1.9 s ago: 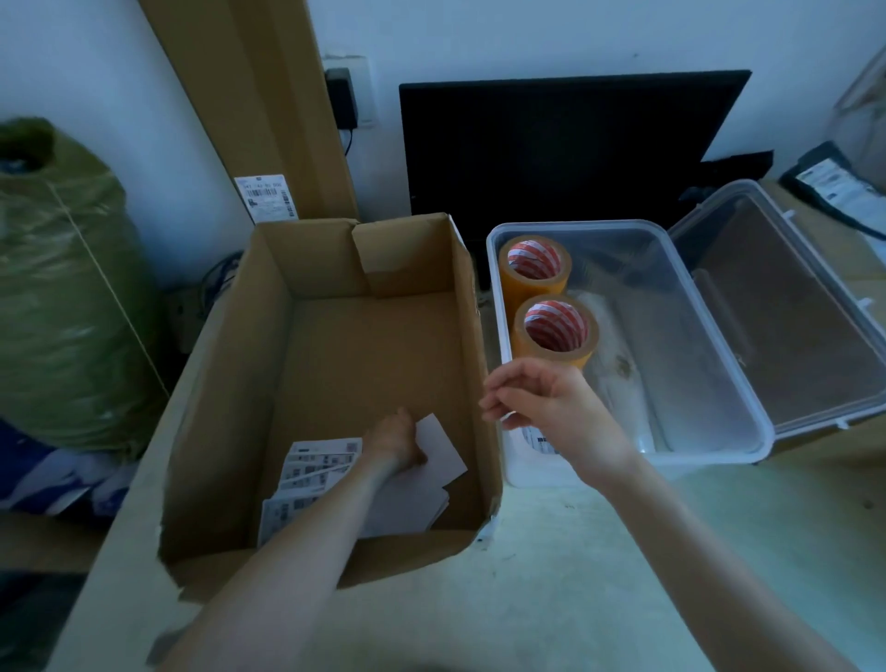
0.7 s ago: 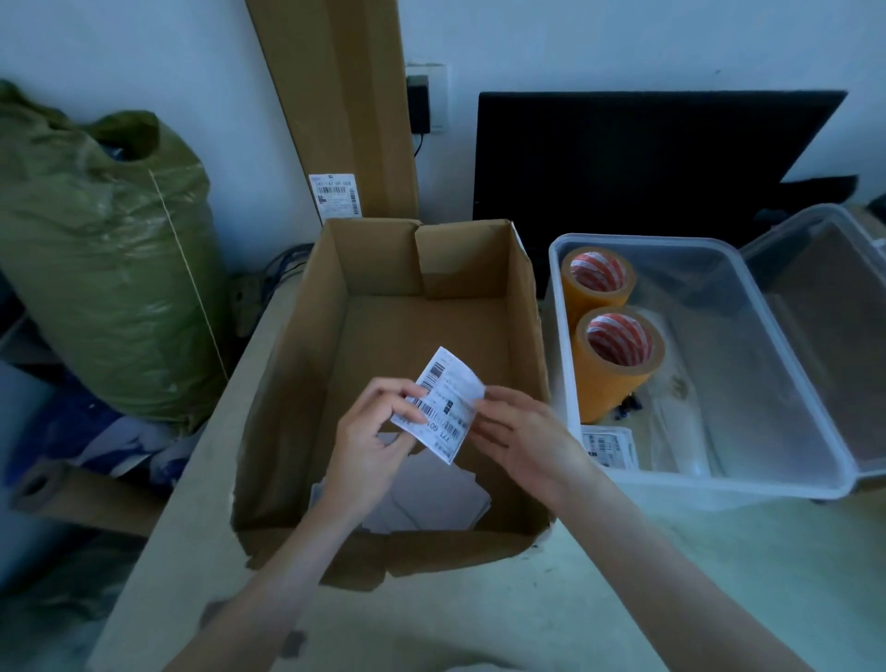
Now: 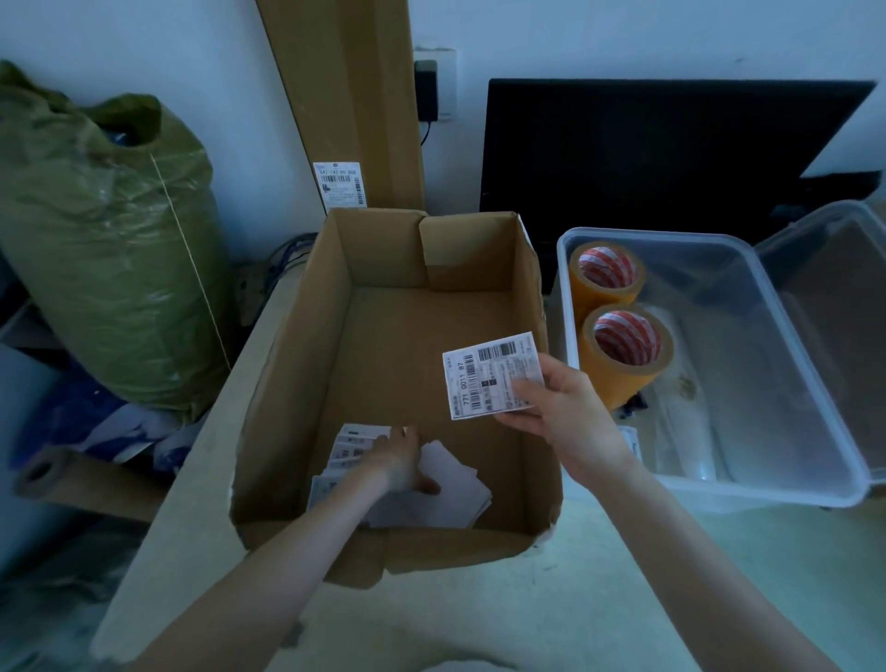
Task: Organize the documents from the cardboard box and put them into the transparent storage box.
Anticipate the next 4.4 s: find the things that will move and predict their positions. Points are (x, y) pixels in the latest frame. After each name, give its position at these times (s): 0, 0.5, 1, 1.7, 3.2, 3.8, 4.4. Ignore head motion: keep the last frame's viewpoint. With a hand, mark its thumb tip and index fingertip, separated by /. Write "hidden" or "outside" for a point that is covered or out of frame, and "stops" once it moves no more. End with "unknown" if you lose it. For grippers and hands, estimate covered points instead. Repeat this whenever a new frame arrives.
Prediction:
first stack of white shipping labels: (491, 376) (504, 386) (437, 370) (481, 378) (605, 442) (616, 448) (616, 448)
left hand: (438, 489)/(415, 435) (416, 445)/(419, 420) (380, 371)/(380, 369) (417, 332)/(422, 306) (521, 356)/(543, 355) (478, 361)/(496, 358) (428, 473)/(412, 448)
right hand: (512, 378)/(500, 360) (530, 384)/(514, 371) (529, 385)/(510, 375) (519, 385)/(507, 356) (634, 459)/(622, 441) (673, 412)/(658, 407) (514, 424)/(507, 413)

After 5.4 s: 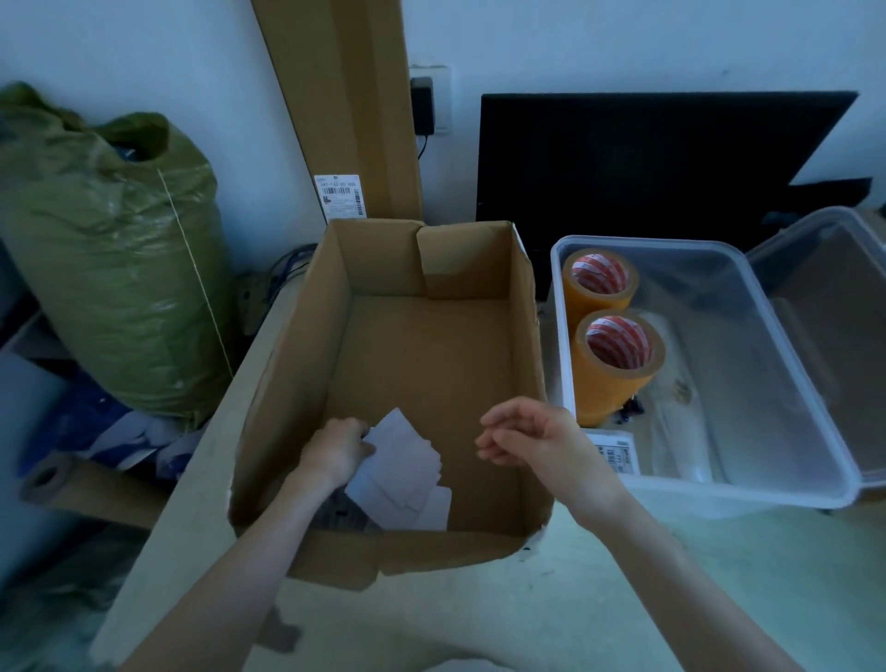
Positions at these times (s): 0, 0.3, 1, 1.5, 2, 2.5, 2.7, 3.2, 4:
second stack of white shipping labels: (396, 466) (391, 463) (409, 418) (420, 400) (419, 385) (414, 410) (420, 410) (430, 382) (446, 388)
left hand: (374, 440)/(371, 441) (360, 447)/(356, 424) (363, 403)/(370, 388) (347, 377)/(355, 350) (398, 375)/(398, 361) (395, 416)/(405, 388) (405, 424)/(407, 388) (376, 494)/(382, 453) (373, 485)/(390, 445)
right hand: (497, 434)/(482, 427) (490, 429)/(474, 425) (469, 385)/(444, 404) (462, 405)/(449, 378) (444, 393)/(431, 381) (442, 417)/(434, 392) (441, 419)/(436, 401) (440, 394)/(436, 386) (451, 398)/(446, 385)

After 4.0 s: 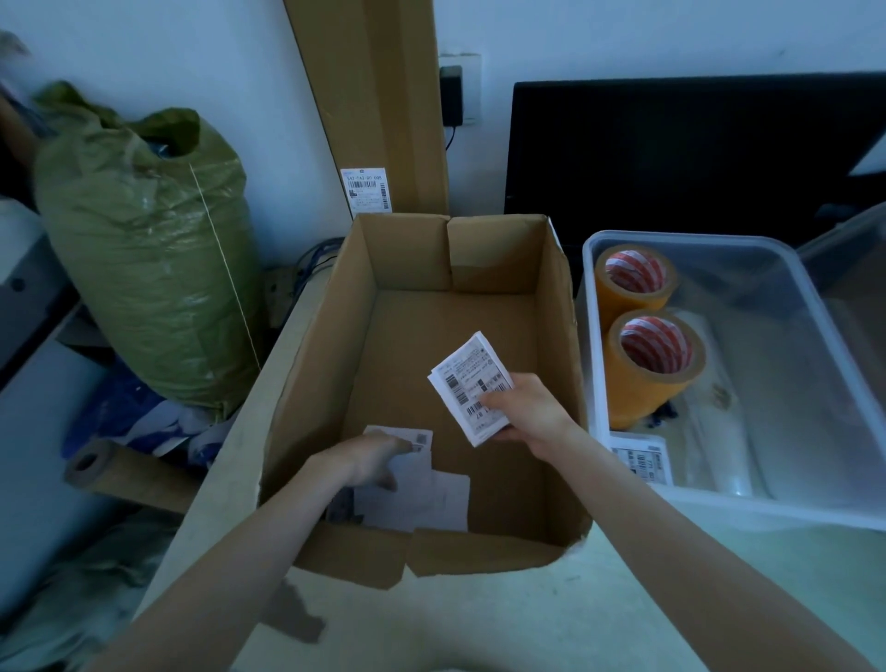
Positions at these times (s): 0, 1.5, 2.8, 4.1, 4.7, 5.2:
second stack of white shipping labels: (472, 388) (471, 377) (453, 381) (438, 423) (452, 369) (471, 398)
third stack of white shipping labels: (390, 457) (390, 457) (390, 457) (390, 457) (380, 475) (390, 465)
left hand: (396, 482)/(413, 442) (398, 482)/(395, 469) (416, 388)/(412, 382) (417, 382)/(432, 387) (392, 461)/(389, 413) unknown
right hand: (477, 399)/(471, 385) (484, 388)/(475, 372) (467, 383)/(455, 374) (451, 436)/(449, 427) (462, 380)/(452, 371) (472, 411)/(462, 399)

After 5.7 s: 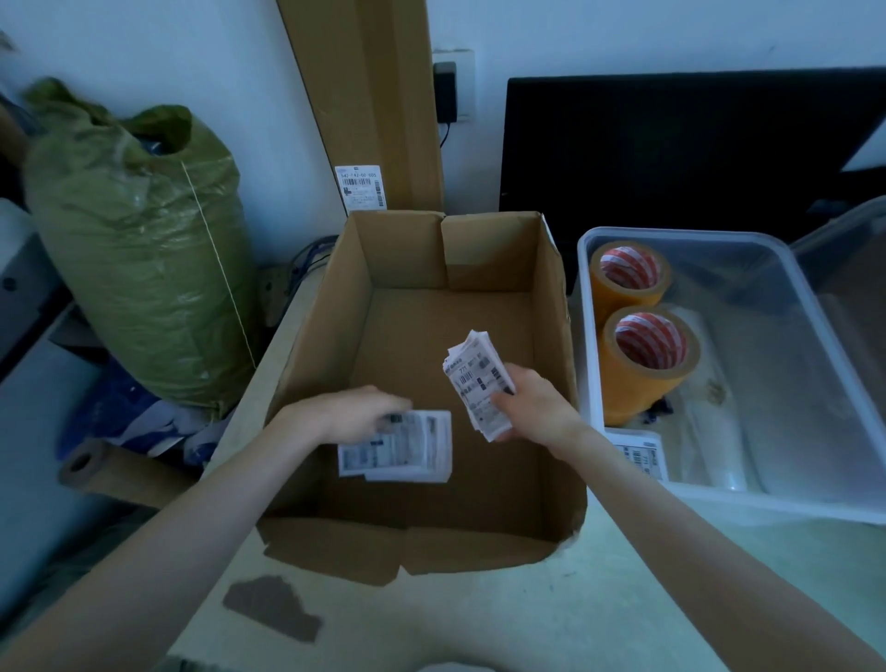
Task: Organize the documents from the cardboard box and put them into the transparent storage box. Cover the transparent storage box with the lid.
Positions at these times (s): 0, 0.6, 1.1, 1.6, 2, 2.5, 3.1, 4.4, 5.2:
second stack of white shipping labels: (480, 384) (444, 385) (443, 410) (445, 411) (457, 388) (658, 388) (629, 450) stops
transparent plastic lid: (849, 298) (849, 298) (849, 298) (849, 298) (849, 298) (849, 298) (849, 298) outside outside
left hand: (395, 428)/(406, 438) (418, 329)/(413, 318) (412, 360)/(426, 356) (428, 378)/(430, 376) (444, 375)/(446, 360) (625, 370)/(621, 359) (595, 381)/(610, 385) (605, 411)/(620, 382) (593, 371)/(596, 359)
right hand: (488, 392)/(476, 375) (462, 393)/(457, 390) (458, 417)/(454, 407) (462, 425)/(456, 411) (473, 389)/(471, 385) (686, 388)/(666, 372) (677, 462)/(643, 442) outside outside

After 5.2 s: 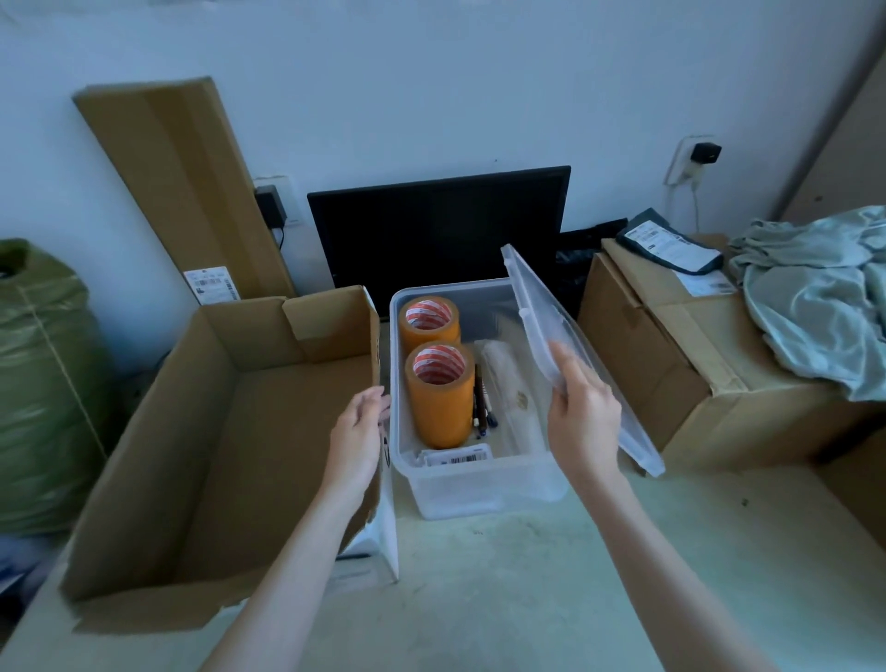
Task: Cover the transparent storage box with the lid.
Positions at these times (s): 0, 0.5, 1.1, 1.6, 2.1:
transparent plastic lid: (574, 360) (499, 361) (492, 363) stops
left hand: (374, 391)/(386, 383) (359, 390)/(375, 387) (406, 412)/(390, 383) (406, 424)/(398, 393) (407, 423)/(409, 396)
right hand: (569, 388)/(554, 344) (467, 454)/(431, 428) (539, 388)/(571, 366) (544, 400)/(564, 380) (550, 404)/(569, 385)

